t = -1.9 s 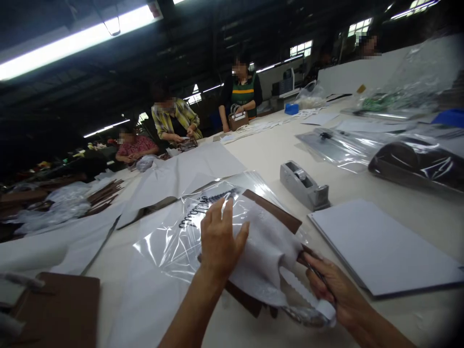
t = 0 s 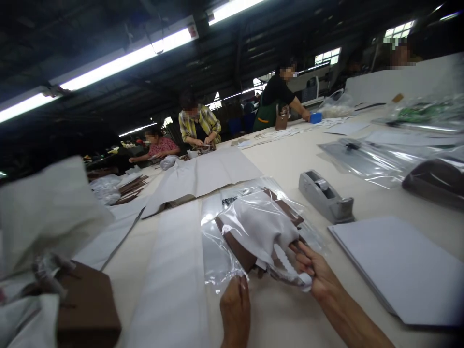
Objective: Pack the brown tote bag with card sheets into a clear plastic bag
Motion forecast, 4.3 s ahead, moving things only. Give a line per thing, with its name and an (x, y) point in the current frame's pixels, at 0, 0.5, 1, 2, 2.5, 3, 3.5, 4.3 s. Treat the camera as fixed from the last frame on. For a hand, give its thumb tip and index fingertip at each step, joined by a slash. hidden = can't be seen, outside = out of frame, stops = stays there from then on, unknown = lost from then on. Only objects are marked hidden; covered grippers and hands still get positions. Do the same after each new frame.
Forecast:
white card sheet: (402, 266) (402, 266) (402, 266) (401, 259) (411, 255) (404, 262) (331, 241) (247, 217)
left hand: (238, 276)/(242, 288) (224, 265)/(225, 249) (362, 335)/(376, 327) (396, 291)/(404, 309) (403, 294)/(418, 310) (383, 286)/(390, 306) (251, 245)/(241, 229) (255, 248)/(258, 247)
right hand: (296, 241)/(297, 245) (293, 241)/(287, 239) (440, 322)/(404, 289) (446, 329)/(412, 303) (439, 319)/(403, 291) (437, 336)/(408, 307) unknown

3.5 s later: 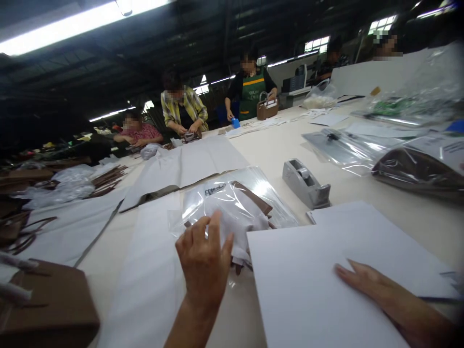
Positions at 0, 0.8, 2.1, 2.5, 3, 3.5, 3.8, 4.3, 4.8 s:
brown tote bag wrapped in white foam: (233, 217) (233, 217) (233, 217) (241, 211) (237, 208) (236, 207) (233, 210) (226, 209) (209, 201)
clear plastic bag with black lettering: (221, 213) (226, 213) (228, 223) (231, 213) (227, 213) (227, 212) (223, 210) (217, 210) (207, 215)
white card sheet: (308, 227) (229, 208) (227, 212) (223, 197) (220, 197) (218, 195) (215, 197) (212, 194) (186, 207)
white card sheet with gray-brown back: (384, 237) (384, 237) (375, 290) (329, 295) (278, 247) (252, 240) (245, 230) (248, 222) hidden
left hand: (231, 236)/(221, 220) (237, 238)/(239, 237) (328, 291)/(324, 276) (238, 236)/(236, 237) (237, 226)/(232, 227) (235, 225)/(231, 228) (232, 231)/(231, 227) (222, 239)/(218, 217) (194, 186)/(197, 191)

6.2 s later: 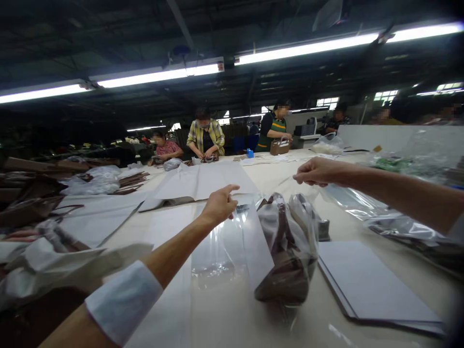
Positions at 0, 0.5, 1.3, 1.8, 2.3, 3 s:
brown tote bag wrapped in white foam: (286, 251) (277, 222) (277, 232) (281, 237) (280, 239) (279, 232)
clear plastic bag with black lettering: (279, 242) (275, 210) (274, 223) (274, 230) (274, 231) (278, 222)
white card sheet: (256, 246) (253, 238) (250, 227) (249, 232) (251, 234) (257, 212)
left hand: (238, 204)/(241, 188) (245, 182)/(252, 177) (240, 191)/(246, 186) (244, 189)/(251, 184) (249, 188)/(252, 183) (264, 176)/(262, 177)
right hand: (289, 180)/(301, 185) (285, 156)/(290, 161) (280, 176)/(271, 171) unknown

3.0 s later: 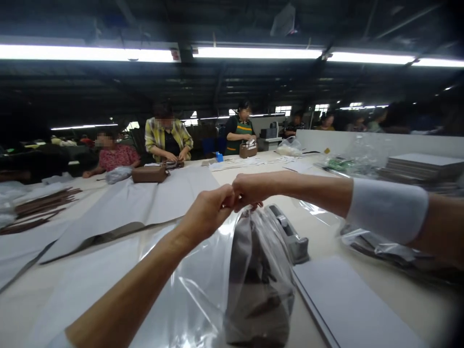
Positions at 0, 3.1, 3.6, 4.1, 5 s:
brown tote bag wrapped in white foam: (260, 280) (272, 187) stops
clear plastic bag with black lettering: (257, 271) (272, 182) stops
left hand: (233, 206)/(230, 209) outside outside outside/(130, 347) (190, 343)/(187, 312)
right hand: (238, 210)/(239, 212) outside outside outside/(321, 347) (257, 320)/(249, 293)

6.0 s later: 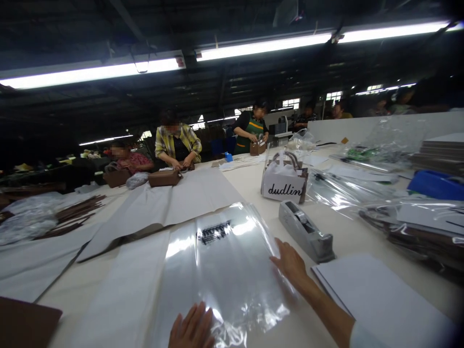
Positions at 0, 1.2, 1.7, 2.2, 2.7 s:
left hand: (206, 331)/(209, 312) outside/(218, 324) outside/(216, 321) (171, 322)/(165, 307) unknown
right hand: (274, 256)/(276, 243) (284, 270)/(282, 250) (267, 327)/(255, 310) outside outside

